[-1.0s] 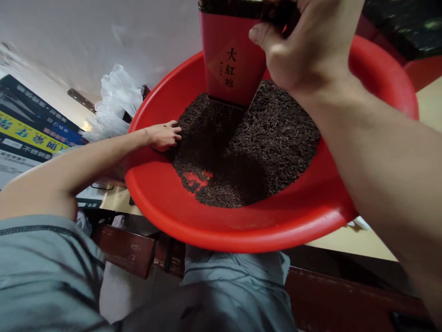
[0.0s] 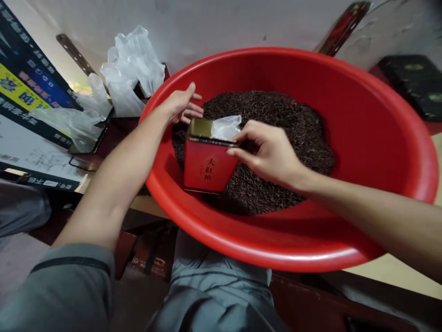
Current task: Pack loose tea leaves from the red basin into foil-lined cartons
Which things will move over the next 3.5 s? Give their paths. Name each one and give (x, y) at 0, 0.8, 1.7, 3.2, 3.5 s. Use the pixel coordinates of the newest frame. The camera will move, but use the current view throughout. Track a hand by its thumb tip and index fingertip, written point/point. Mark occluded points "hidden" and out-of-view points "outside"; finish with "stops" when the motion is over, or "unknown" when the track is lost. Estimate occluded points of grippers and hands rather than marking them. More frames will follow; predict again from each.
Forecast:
red tea tin with plastic liner: (210, 157) (199, 169) (206, 174) (222, 158) (225, 153)
left hand: (209, 98)/(204, 109) (184, 145)/(194, 135) (174, 172)/(189, 143) (196, 160)/(201, 157) unknown
right hand: (229, 150)/(234, 148) (231, 156)/(247, 160) (242, 157)/(229, 148) (229, 168)/(221, 158) (229, 164)/(220, 153)

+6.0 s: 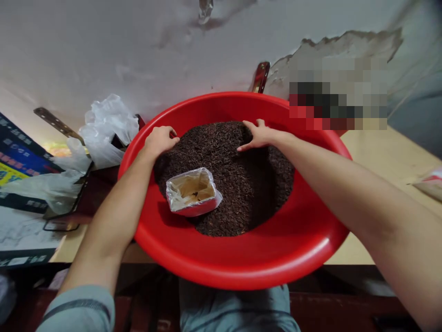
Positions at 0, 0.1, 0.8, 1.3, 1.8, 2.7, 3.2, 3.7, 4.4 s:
left hand: (177, 139)/(177, 136) (175, 137)/(175, 135) (185, 143)/(185, 138) (186, 147)/(187, 142) (186, 150)/(188, 145) (189, 151)/(191, 146) (186, 151)/(190, 146) (186, 150)/(190, 145) (194, 174)/(203, 175)
right hand: (237, 148)/(246, 120) (235, 149)/(240, 120) (233, 141)/(222, 139) (234, 140)/(226, 141) (235, 148)/(228, 145) (234, 160)/(227, 151) (231, 161)/(226, 152) (229, 160)/(227, 153) (229, 158)/(224, 152)

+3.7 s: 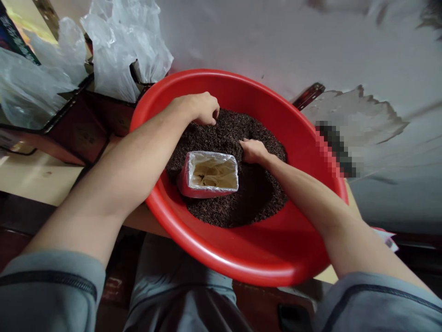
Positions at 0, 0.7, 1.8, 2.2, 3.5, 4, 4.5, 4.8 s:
handful of dark tea leaves: hidden hidden hidden hidden (264, 116) (254, 122) (263, 124) (274, 134)
left hand: (211, 126)/(215, 123) (216, 156)/(221, 161) (231, 116)/(221, 118) (218, 117)/(215, 116) (212, 150)/(215, 152) (211, 145)/(222, 148) (211, 157)/(215, 163) (212, 163)/(216, 165)
right hand: (240, 156)/(239, 149) (241, 154)/(237, 146) (239, 154)/(235, 146) (239, 155)/(235, 144) (250, 132)/(249, 116) (242, 137)/(242, 121) (249, 141)/(248, 123) (260, 150)/(257, 131)

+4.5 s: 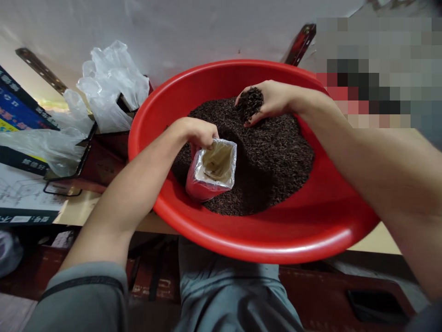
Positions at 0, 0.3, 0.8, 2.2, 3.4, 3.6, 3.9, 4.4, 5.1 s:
handful of dark tea leaves: (249, 102) (263, 108) (211, 127) hidden hidden hidden hidden hidden hidden
left hand: (207, 153)/(215, 157) (209, 158)/(218, 159) (201, 134)/(201, 130) (195, 133)/(193, 131) (195, 137)/(192, 132) (196, 136)/(195, 130) (193, 131)/(192, 126) (191, 129)/(193, 129) (193, 133)/(195, 134)
right hand: (241, 124)/(235, 107) (254, 129)/(246, 111) (221, 151)/(195, 134) (237, 167)/(228, 131) (234, 161)/(232, 139) (234, 160)/(232, 140) (235, 156)/(230, 139) (236, 149)/(231, 131) (210, 150)/(201, 112)

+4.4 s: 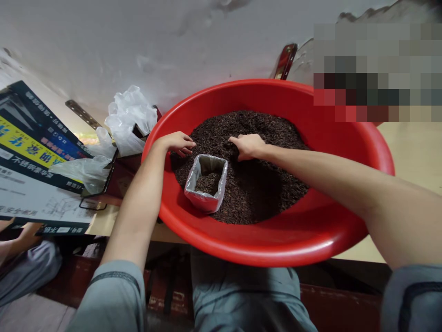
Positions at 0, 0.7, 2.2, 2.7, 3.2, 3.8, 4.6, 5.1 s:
left hand: (194, 146)/(196, 145) (195, 149)/(197, 149) (190, 151)/(197, 144) (193, 158)/(197, 156) (194, 157)/(198, 153) (196, 151)/(197, 146) (197, 149)/(197, 142) (197, 150)/(196, 143)
right hand: (238, 159)/(231, 143) (207, 164)/(197, 133) (203, 168)/(189, 166) (188, 164)/(196, 161) (191, 157)/(192, 154) (218, 160)/(215, 123) (212, 155)/(204, 146) (212, 153)/(206, 144)

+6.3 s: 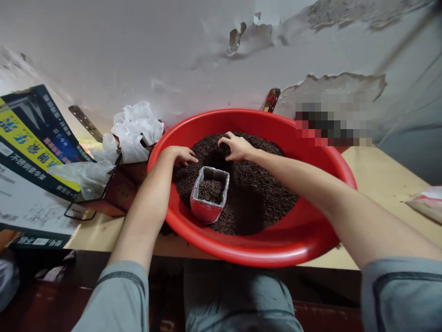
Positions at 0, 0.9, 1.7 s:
handful of dark tea leaves: (223, 150) (212, 168) hidden
right hand: (227, 159)/(219, 146) (207, 177)/(200, 175) (286, 204)/(260, 173)

